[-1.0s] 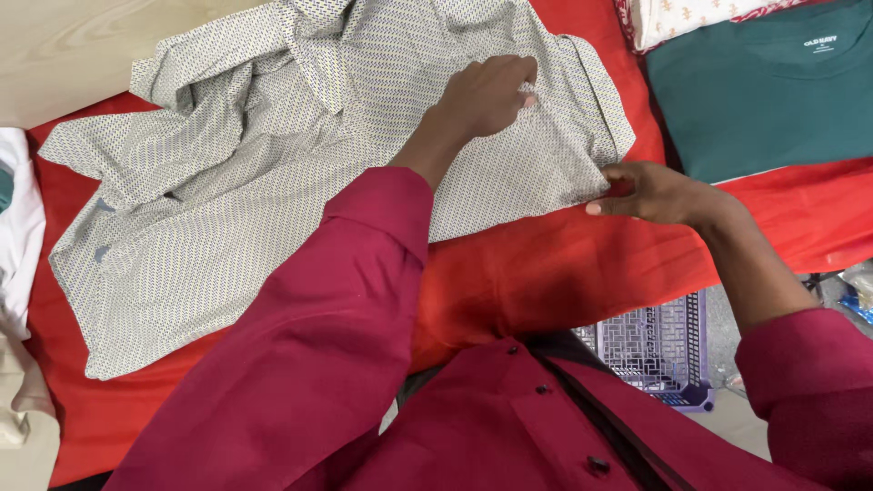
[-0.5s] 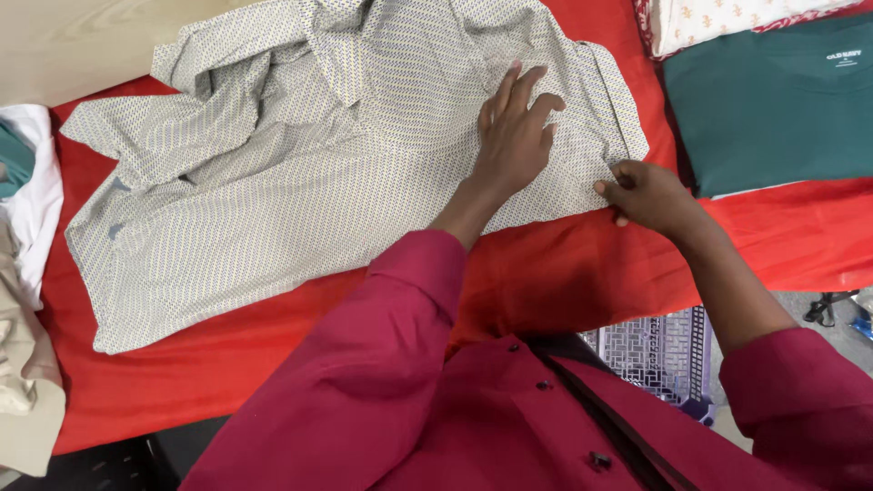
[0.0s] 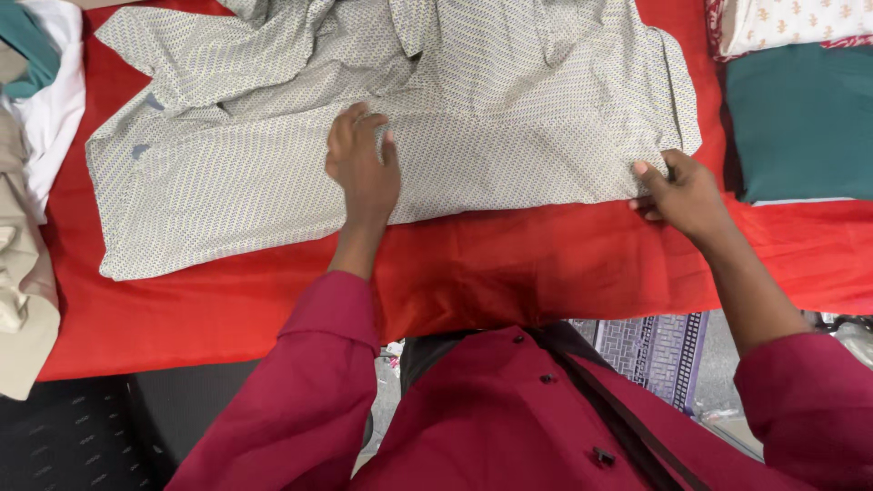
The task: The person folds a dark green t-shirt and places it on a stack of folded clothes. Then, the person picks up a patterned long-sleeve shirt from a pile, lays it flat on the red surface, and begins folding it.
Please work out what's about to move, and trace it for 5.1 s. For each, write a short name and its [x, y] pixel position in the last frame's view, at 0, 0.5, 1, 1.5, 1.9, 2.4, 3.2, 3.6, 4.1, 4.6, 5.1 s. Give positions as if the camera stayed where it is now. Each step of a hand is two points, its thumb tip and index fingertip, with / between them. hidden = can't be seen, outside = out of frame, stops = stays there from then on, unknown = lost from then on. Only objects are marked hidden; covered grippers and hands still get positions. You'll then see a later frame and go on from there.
patterned long-sleeve shirt: [402, 116] [399, 116] [405, 126] [374, 131] [344, 125] [348, 120] [335, 125] [375, 131] [404, 128] [423, 137] [427, 127]
left hand: [388, 142]/[383, 125] [211, 231]/[159, 250] [187, 280]/[152, 281] [174, 236]/[164, 218] [171, 189]/[136, 170] [150, 174]/[125, 166] [180, 214]/[157, 177] [191, 215]/[162, 184] [187, 205]/[159, 180] [356, 109]/[343, 89] [428, 16]/[415, 0]
right hand: [636, 165]/[646, 173] [662, 152]/[664, 161] [671, 170]/[685, 176] [539, 157]/[546, 141] [338, 160]/[334, 135] [329, 151]/[332, 125] [360, 182]/[353, 143] [470, 191]/[470, 151] [601, 171]/[629, 130] [605, 129]/[634, 93] [584, 132]/[599, 102]

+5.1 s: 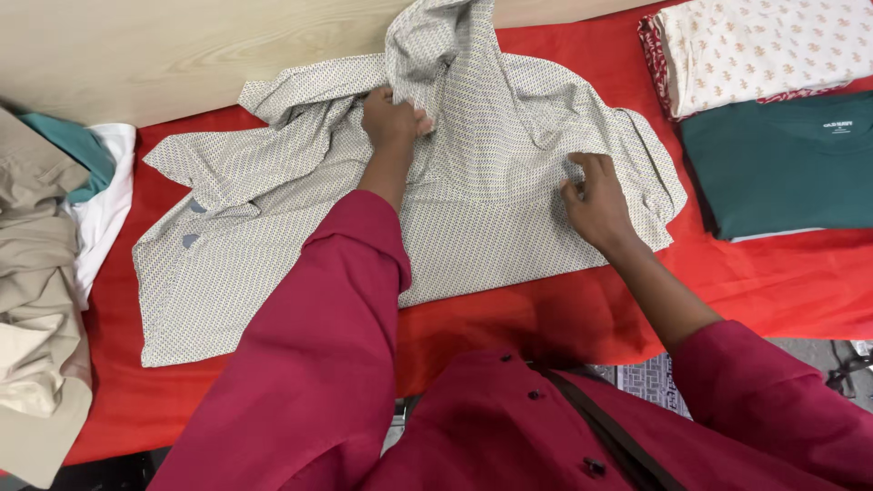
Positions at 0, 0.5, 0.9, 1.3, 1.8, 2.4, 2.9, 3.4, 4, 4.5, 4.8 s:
patterned long-sleeve shirt: [416, 191] [414, 172] [410, 178] [414, 182] [412, 196] [402, 202] [414, 190] [422, 183] [433, 190] stops
left hand: [408, 97]/[396, 85] [275, 107]/[277, 81] [230, 249]/[225, 235] [245, 314]/[253, 306] [237, 284]/[242, 272] [181, 330]/[184, 306] [189, 323]/[171, 311] [180, 330]/[173, 308] [392, 216]/[393, 198] [449, 166]/[450, 164] [497, 202]/[501, 193]
right hand: [562, 183]/[572, 155] [545, 210]/[549, 177] [542, 213]/[544, 181] [518, 208]/[519, 198] [511, 148]/[496, 166] [534, 169]/[520, 166] [557, 202]/[550, 210] [576, 208]/[574, 213] [642, 212]/[630, 215] [654, 216]/[638, 224] [681, 217]/[691, 224]

